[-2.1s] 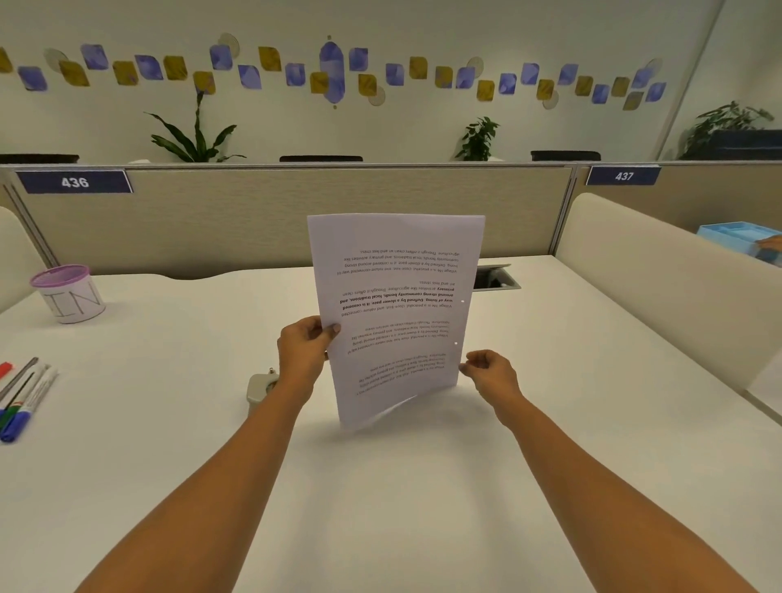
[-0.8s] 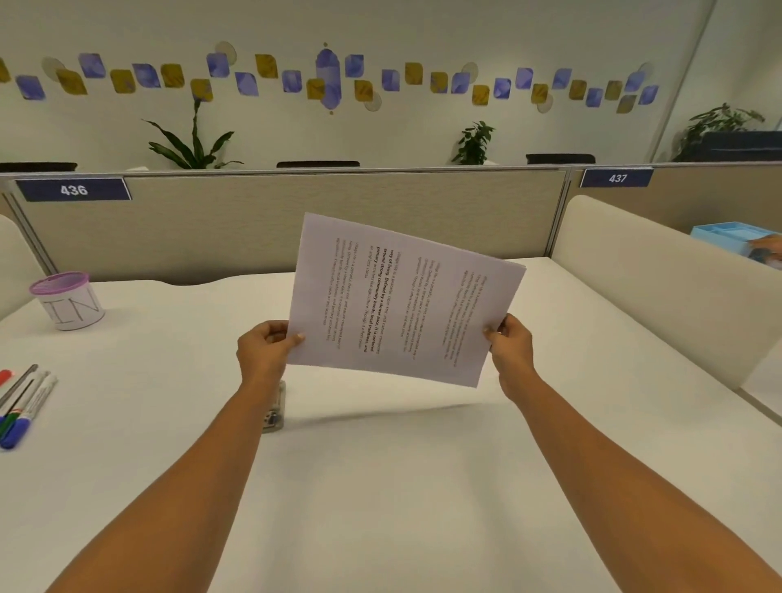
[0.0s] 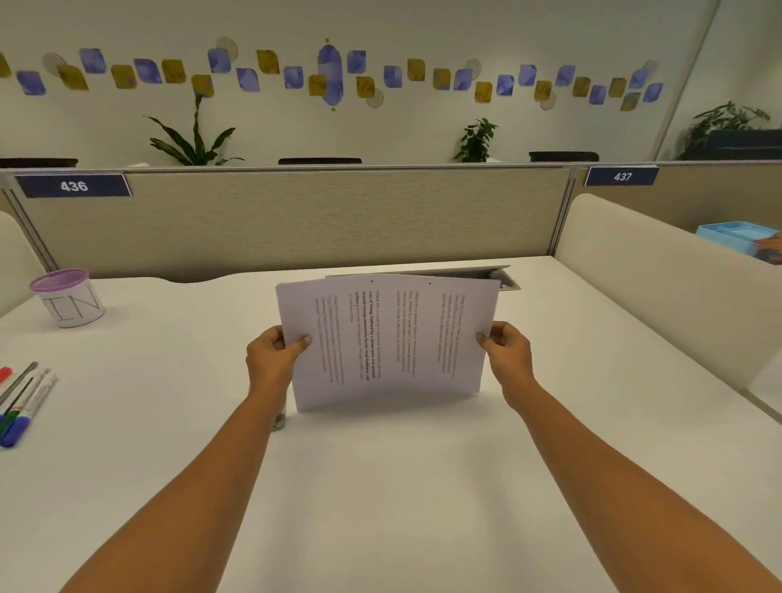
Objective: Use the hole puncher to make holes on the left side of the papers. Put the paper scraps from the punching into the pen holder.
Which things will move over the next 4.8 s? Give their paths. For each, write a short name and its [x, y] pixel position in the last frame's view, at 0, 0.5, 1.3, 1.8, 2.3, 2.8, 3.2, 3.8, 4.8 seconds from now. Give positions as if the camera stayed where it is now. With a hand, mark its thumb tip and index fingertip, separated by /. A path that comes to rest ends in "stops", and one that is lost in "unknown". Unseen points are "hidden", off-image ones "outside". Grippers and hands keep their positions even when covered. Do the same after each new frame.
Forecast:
stack of printed white papers: [389, 340] [373, 334] [402, 353] [420, 351] [424, 344] [428, 342] stops
grey metal hole puncher: [280, 418] [280, 418] [280, 418] [280, 418] [280, 418] [280, 418] [280, 418] [280, 418] [220, 399]
left hand: [309, 335]/[301, 329] [312, 338]/[307, 337] [348, 376]/[334, 367] [373, 396]/[367, 380] [374, 384]/[383, 379] [387, 376]/[385, 376] [395, 373]/[390, 379] [344, 365]/[346, 369] [249, 395]/[243, 398]
right hand: [480, 332]/[479, 329] [465, 368]/[461, 368] [440, 377]/[437, 367] [483, 368]/[485, 355] [490, 360]/[487, 348] [488, 354]/[487, 347] [486, 351]/[491, 345] [416, 361]/[417, 353] [353, 409]/[348, 397]

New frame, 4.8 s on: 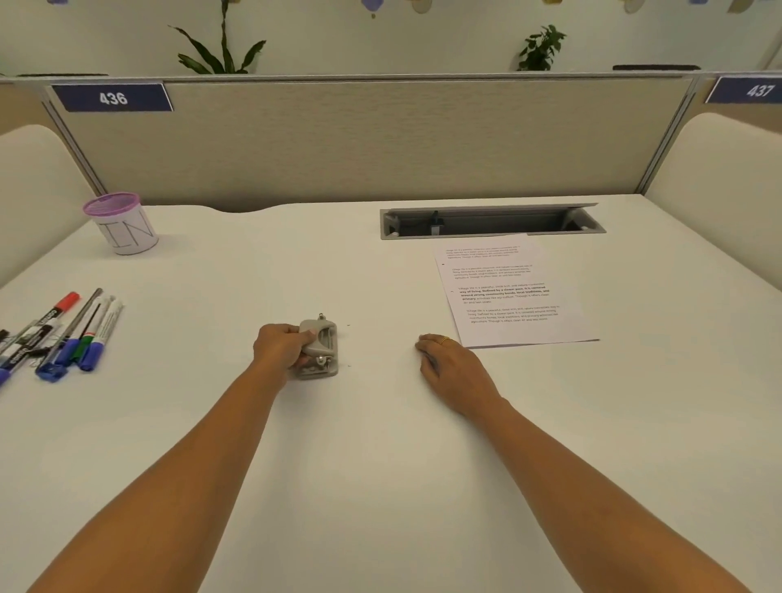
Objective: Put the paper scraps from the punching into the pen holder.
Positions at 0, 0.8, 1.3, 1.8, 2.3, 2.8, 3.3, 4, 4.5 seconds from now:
grey metal hole puncher: [316, 347] [292, 314] [259, 326] [159, 347] [148, 344] stops
tiny paper scraps: [347, 364] [347, 364] [347, 364] [347, 364] [347, 364] [347, 364] [347, 364] [339, 331] [335, 332]
left hand: [314, 335]/[309, 338] [293, 336]/[297, 317] [235, 311]/[238, 315] [142, 321]/[135, 337] [124, 314]/[115, 329] [242, 352]/[227, 334] stops
right hand: [426, 356]/[417, 343] [425, 358]/[417, 345] [426, 356]/[418, 345] [399, 340]/[391, 329] [395, 336]/[387, 327] [365, 323]/[349, 316] [363, 346]/[361, 335] [340, 331]/[347, 322] [352, 334]/[340, 332]

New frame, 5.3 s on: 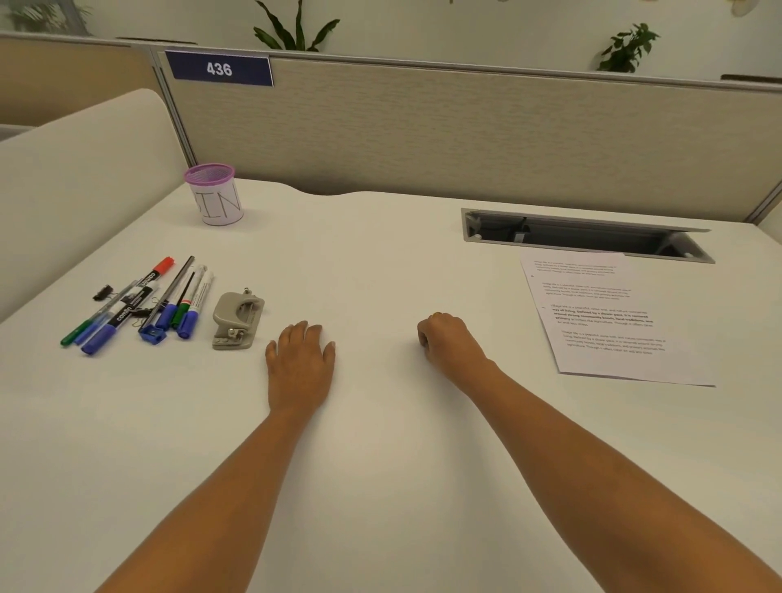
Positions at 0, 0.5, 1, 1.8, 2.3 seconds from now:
tiny paper scraps: [423, 339] [432, 321] [313, 257] [210, 153] hidden
left hand: [327, 343]/[314, 325] [326, 329]/[319, 312] [216, 254]/[216, 247] [152, 244]/[153, 231] [150, 243]/[151, 231]
right hand: [443, 338]/[431, 339] [436, 321]/[431, 318] [314, 259]/[309, 255] [213, 148]/[208, 148] [207, 144]/[206, 146]

